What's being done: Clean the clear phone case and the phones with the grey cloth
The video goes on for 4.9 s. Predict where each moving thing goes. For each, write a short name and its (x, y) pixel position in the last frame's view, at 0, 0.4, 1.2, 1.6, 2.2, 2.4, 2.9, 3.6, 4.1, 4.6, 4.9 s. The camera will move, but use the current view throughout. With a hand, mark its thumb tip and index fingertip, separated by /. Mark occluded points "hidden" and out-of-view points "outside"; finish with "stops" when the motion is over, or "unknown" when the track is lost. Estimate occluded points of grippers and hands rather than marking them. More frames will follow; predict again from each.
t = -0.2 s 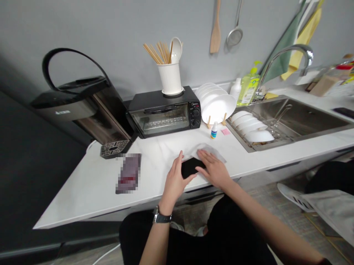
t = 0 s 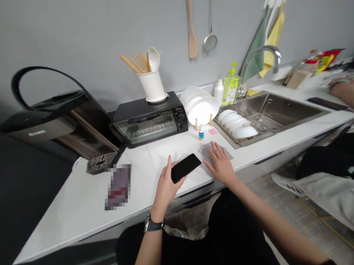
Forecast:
pink smartphone with black screen: (185, 168) (182, 162) (165, 191) (141, 196) (180, 167) (179, 168) (183, 167) (181, 166) (182, 168) (186, 165) (182, 169)
grey cloth: (217, 153) (220, 152) (220, 152) (220, 152) (220, 152) (220, 152) (220, 152) (220, 152) (216, 155) (176, 176) (193, 159)
clear phone case: hidden (182, 175) (178, 163) (177, 158) (186, 166) (185, 166) (191, 164) (183, 166) (182, 170) hidden hidden
left hand: (185, 175)/(171, 155) (181, 170)/(167, 151) (148, 201)/(171, 193) (133, 210)/(145, 193) (177, 176)/(178, 162) (177, 176)/(178, 163) (179, 177)/(183, 163) (179, 178)/(182, 163) (174, 181)/(168, 161) (173, 181)/(169, 159) (180, 182)/(168, 159)
right hand: (205, 162)/(206, 148) (195, 168)/(195, 145) (184, 174)/(178, 162) (185, 153)/(185, 155) (188, 150)/(184, 153) (187, 153)/(183, 154) (194, 172)/(186, 154) (192, 170)/(182, 154) (213, 160)/(210, 157) (168, 202)/(164, 183) (188, 173)/(186, 159)

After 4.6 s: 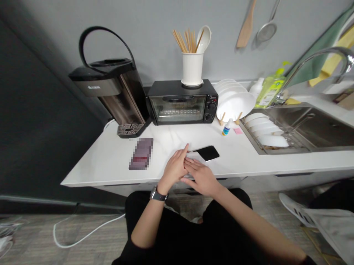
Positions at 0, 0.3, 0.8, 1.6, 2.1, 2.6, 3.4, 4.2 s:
grey cloth: (194, 161) (212, 150) (217, 151) (196, 158) (196, 157) (196, 156) (195, 157) (207, 148)
left hand: (188, 165)/(189, 144) (195, 168)/(189, 143) (194, 167)/(190, 143) (188, 166)/(188, 143) (190, 166)/(189, 143) (191, 165)/(189, 143) (194, 166)/(188, 142) (196, 166)/(189, 142)
right hand: (182, 181)/(181, 164) (204, 162)/(205, 149) (208, 161)/(209, 149) (183, 179)/(183, 161) (182, 175)/(184, 158) (184, 174)/(187, 156) (193, 175)/(193, 154) (196, 164)/(198, 148)

